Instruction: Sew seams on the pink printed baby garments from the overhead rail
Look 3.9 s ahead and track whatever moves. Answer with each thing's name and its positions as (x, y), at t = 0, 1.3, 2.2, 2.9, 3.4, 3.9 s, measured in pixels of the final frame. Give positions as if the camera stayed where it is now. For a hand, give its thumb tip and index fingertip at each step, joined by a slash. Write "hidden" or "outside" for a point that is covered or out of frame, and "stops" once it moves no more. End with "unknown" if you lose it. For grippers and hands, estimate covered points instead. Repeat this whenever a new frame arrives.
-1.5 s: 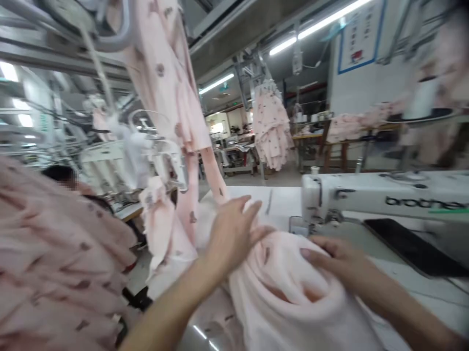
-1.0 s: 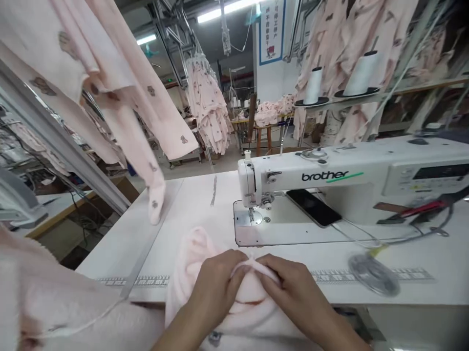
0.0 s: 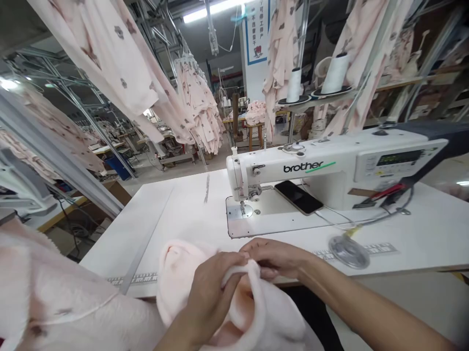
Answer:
pink printed fleece garment: (245, 312) (240, 268) (244, 259) (244, 266) (244, 261) (240, 247)
left hand: (236, 269)/(245, 256) (240, 214)/(242, 218) (238, 209)/(240, 210) (238, 208)/(241, 205) stops
right hand: (242, 258)/(255, 266) (248, 214)/(251, 217) (252, 208)/(253, 212) (251, 206)/(253, 210) (250, 206)/(251, 211) (255, 198)/(253, 206)

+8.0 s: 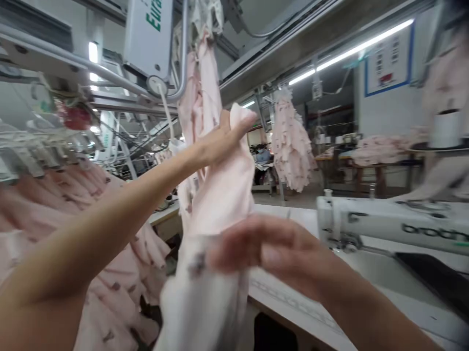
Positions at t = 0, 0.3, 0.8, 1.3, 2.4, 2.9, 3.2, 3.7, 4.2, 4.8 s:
pink printed fleece garment: (216, 229) (260, 251) (310, 309) (326, 325) (316, 316) (321, 310) (328, 316) (332, 315) (330, 307) (333, 309)
left hand: (240, 121)/(238, 124) (267, 137)/(266, 127) (312, 275)/(311, 270) (326, 290)/(331, 299) (315, 277)/(317, 263) (327, 270)/(331, 272) (328, 257)/(332, 264) (329, 254)/(331, 259) (326, 253)/(332, 256) (325, 252)/(329, 255)
right hand: (258, 247)/(232, 242) (278, 204)/(281, 205) (341, 280)/(326, 279) (336, 290)/(322, 276) (328, 289)/(333, 296) (339, 274)/(343, 287) (339, 262)/(345, 273) (347, 262)/(348, 266) stops

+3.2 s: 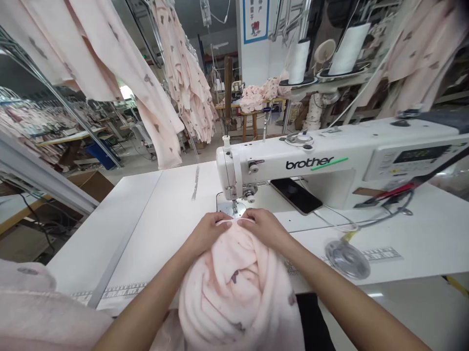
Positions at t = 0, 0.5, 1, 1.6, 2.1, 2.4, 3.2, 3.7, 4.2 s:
pink printed fleece garment: (238, 288) (240, 269) (238, 262) (240, 262) (242, 270) (240, 275) (240, 270) (239, 267) (239, 264)
left hand: (232, 221)/(236, 223) (232, 209)/(234, 212) (230, 208)/(234, 208) stops
right hand: (241, 219)/(246, 227) (245, 208)/(246, 211) (245, 207)/(245, 210) (244, 206)/(245, 210) (244, 204)/(245, 209) (244, 203)/(245, 206) (243, 202)/(246, 209) (250, 197)/(250, 209) (251, 196)/(249, 205)

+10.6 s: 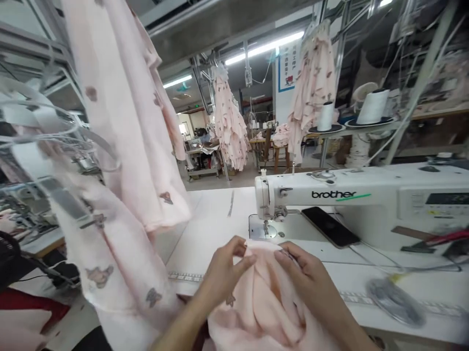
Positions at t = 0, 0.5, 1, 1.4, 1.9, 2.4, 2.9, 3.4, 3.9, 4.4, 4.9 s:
pink printed fleece garment: (256, 307) (278, 314) (280, 329) (273, 322) (274, 310) (275, 290) (280, 284) (278, 278) (276, 278) (279, 289) (277, 282)
left hand: (252, 251)/(251, 248) (269, 266)/(276, 275) (264, 282)/(270, 271) (255, 269)/(261, 259) (262, 260)/(271, 259) (265, 234)/(264, 236) (263, 228)/(265, 230) (263, 226)/(265, 229) (262, 227)/(265, 229) (261, 224)/(264, 226) (262, 223)/(264, 221)
right hand: (275, 254)/(275, 268) (280, 267)/(275, 267) (270, 276)/(277, 285) (272, 265)/(271, 275) (275, 265)/(276, 282) (275, 235)/(275, 240) (279, 231)/(277, 233) (279, 230)/(279, 232) (279, 229)/(279, 231) (280, 228)/(279, 230) (281, 222)/(280, 226)

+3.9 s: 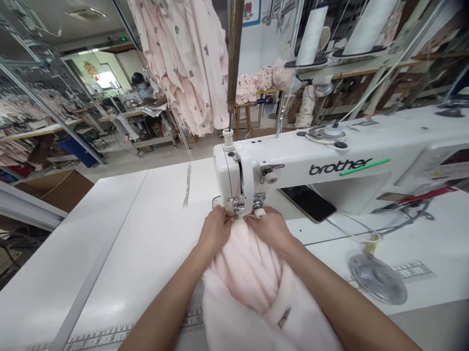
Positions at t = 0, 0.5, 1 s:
pink printed fleece garment: (253, 288) (257, 299) (254, 292)
left hand: (228, 217)/(233, 219) (227, 214)/(231, 214) (228, 213)/(231, 208)

